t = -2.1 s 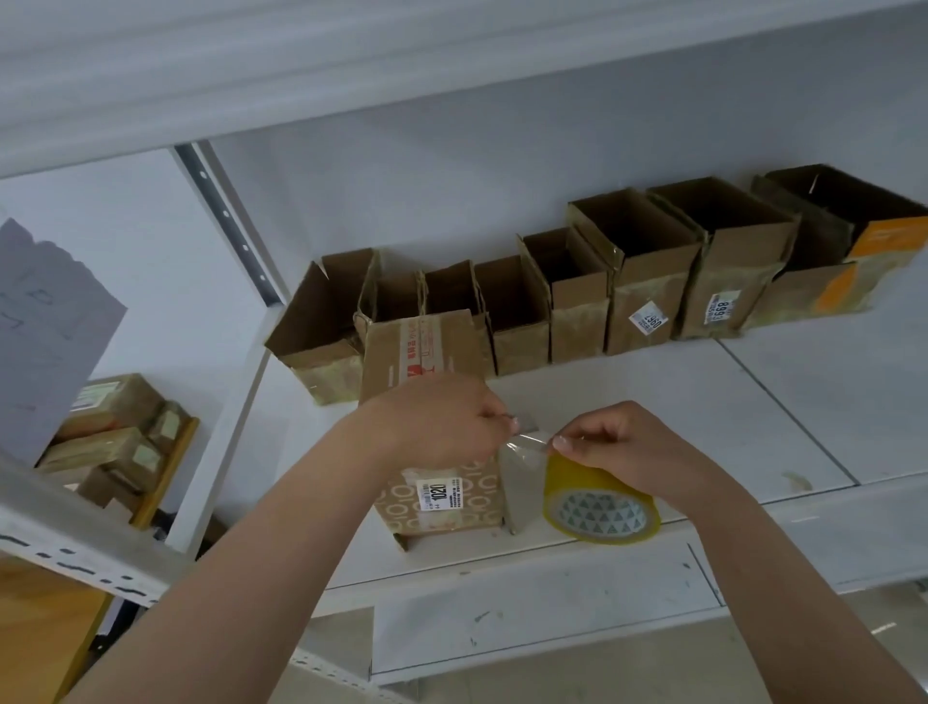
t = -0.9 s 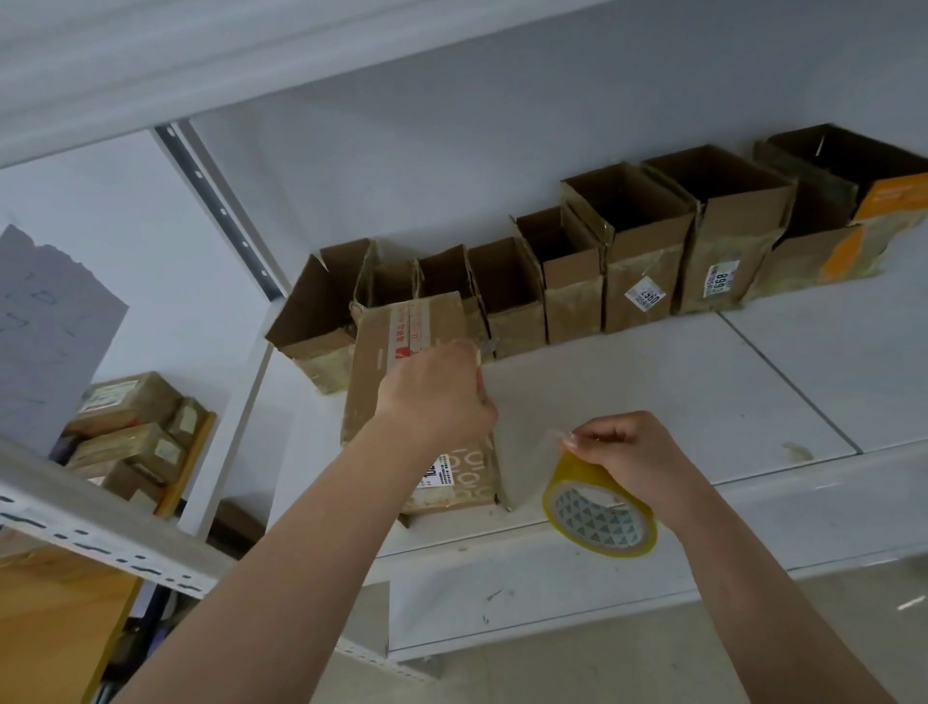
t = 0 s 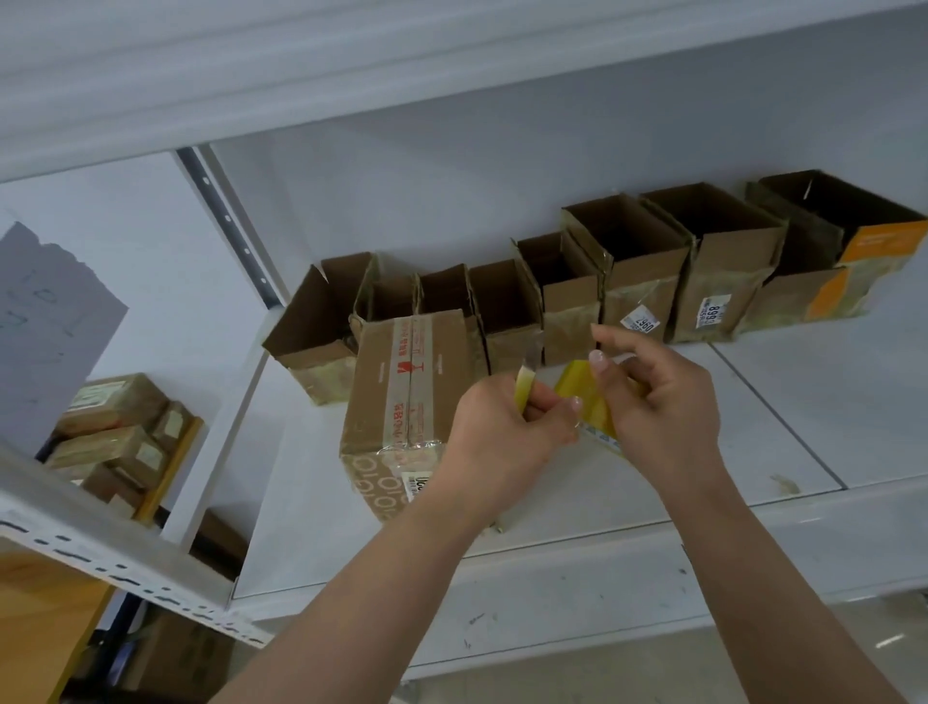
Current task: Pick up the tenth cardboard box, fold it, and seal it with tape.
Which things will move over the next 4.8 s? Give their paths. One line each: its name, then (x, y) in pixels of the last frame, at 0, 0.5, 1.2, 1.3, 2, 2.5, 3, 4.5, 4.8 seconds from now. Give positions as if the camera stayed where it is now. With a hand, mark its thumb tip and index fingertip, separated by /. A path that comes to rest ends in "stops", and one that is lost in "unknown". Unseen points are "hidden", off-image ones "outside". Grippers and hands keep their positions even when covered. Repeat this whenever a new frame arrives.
yellow tape roll: (592, 402) (588, 425) (553, 489) (567, 478) stops
yellow utility knife: (525, 385) (269, 402) hidden hidden hidden (321, 536) stops
left hand: (574, 396)/(573, 423) (294, 385)/(313, 391) (327, 413)/(329, 375) (370, 424)/(372, 378) (385, 458)/(370, 395) (351, 458)/(334, 399) (340, 438)/(360, 392) (412, 437)/(392, 392) (410, 436)/(391, 391)
right hand: (594, 352)/(589, 326) (598, 414)/(591, 403) (528, 407)/(535, 399) (477, 380)/(472, 347) (421, 465)/(421, 394) (414, 461)/(414, 395) (410, 461)/(415, 393) (469, 435)/(476, 380) (461, 442)/(475, 369)

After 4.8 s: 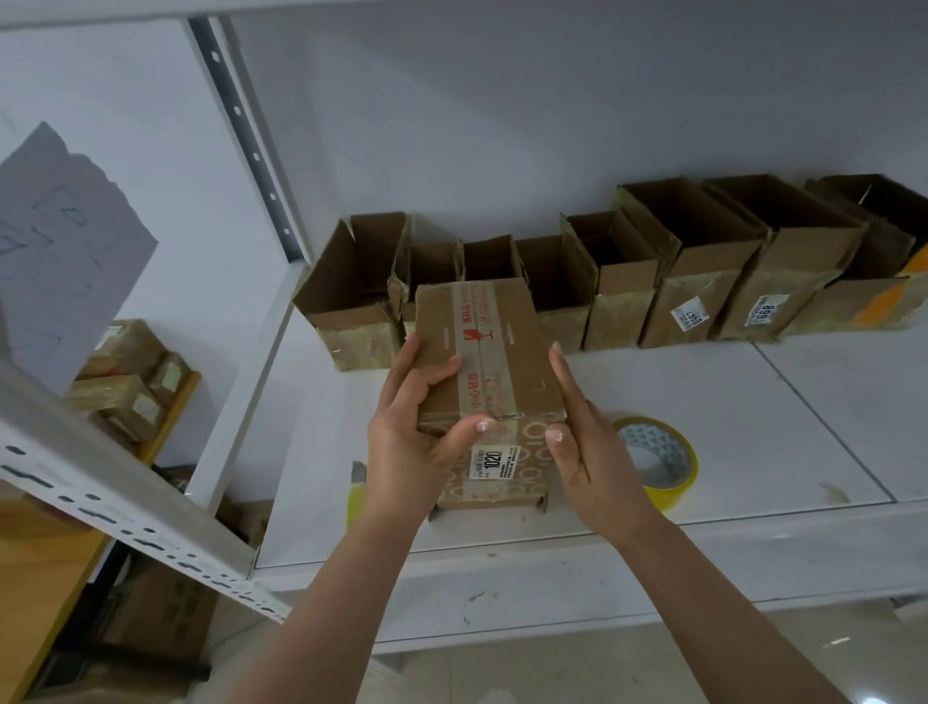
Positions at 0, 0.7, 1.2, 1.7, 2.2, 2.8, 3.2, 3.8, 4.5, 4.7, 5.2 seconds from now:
brown cardboard box with white circle pattern: (486, 392) (478, 387) (479, 395) (479, 403) (480, 407) (487, 404) (474, 399) (502, 338) (502, 418) stops
left hand: (488, 414)/(462, 363) (488, 408)/(483, 369) (457, 410)/(458, 361) (458, 421)/(451, 354) (514, 405)/(495, 337) (559, 398)/(492, 320) (544, 399)/(446, 315) (338, 306)/(411, 309) (414, 372)/(394, 353) (435, 345)/(427, 316) (460, 455)/(428, 324)
right hand: (551, 426)/(554, 347) (538, 392)/(513, 363) (521, 402)/(505, 361) (531, 399)/(531, 337) (537, 387)/(525, 335) (576, 360)/(559, 319) (588, 352)/(572, 338) (592, 398)/(559, 408) (544, 382)/(567, 394) (537, 390)/(562, 325) (523, 481)/(584, 333)

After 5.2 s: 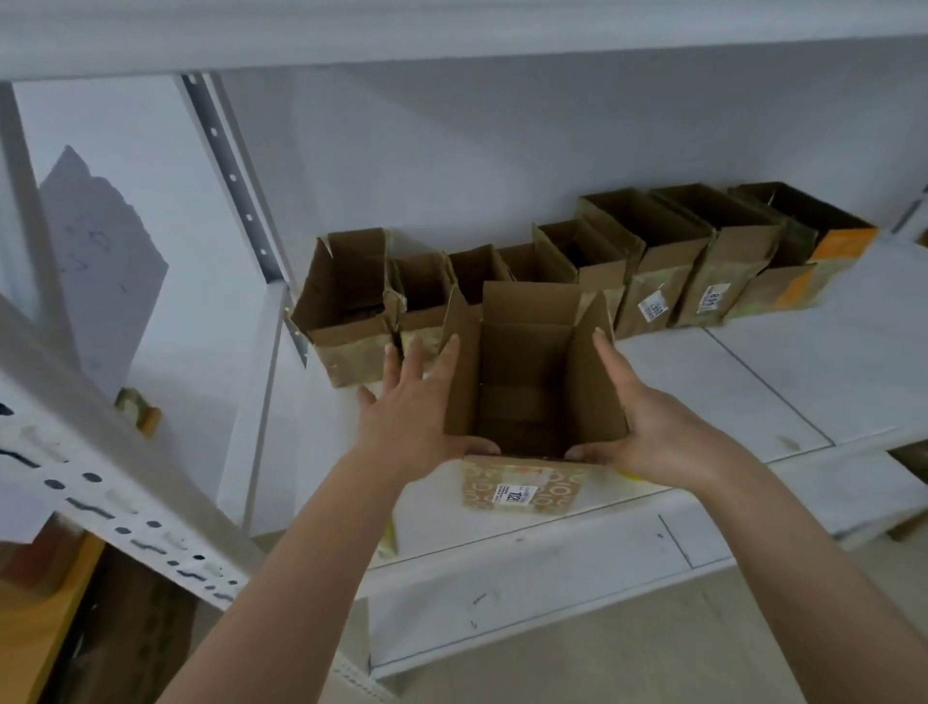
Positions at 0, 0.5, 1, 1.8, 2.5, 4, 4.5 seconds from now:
brown cardboard box with white circle pattern: (528, 404) (535, 425) (861, 348) outside outside outside (885, 230)
left hand: (495, 444)/(449, 327) (456, 369)/(441, 415) (807, 343)/(780, 362) outside outside (853, 245)/(842, 224) (832, 238)/(833, 238)
right hand: (560, 458)/(595, 322) (612, 386)/(618, 431) outside/(908, 412) outside outside outside (918, 238)/(919, 211)

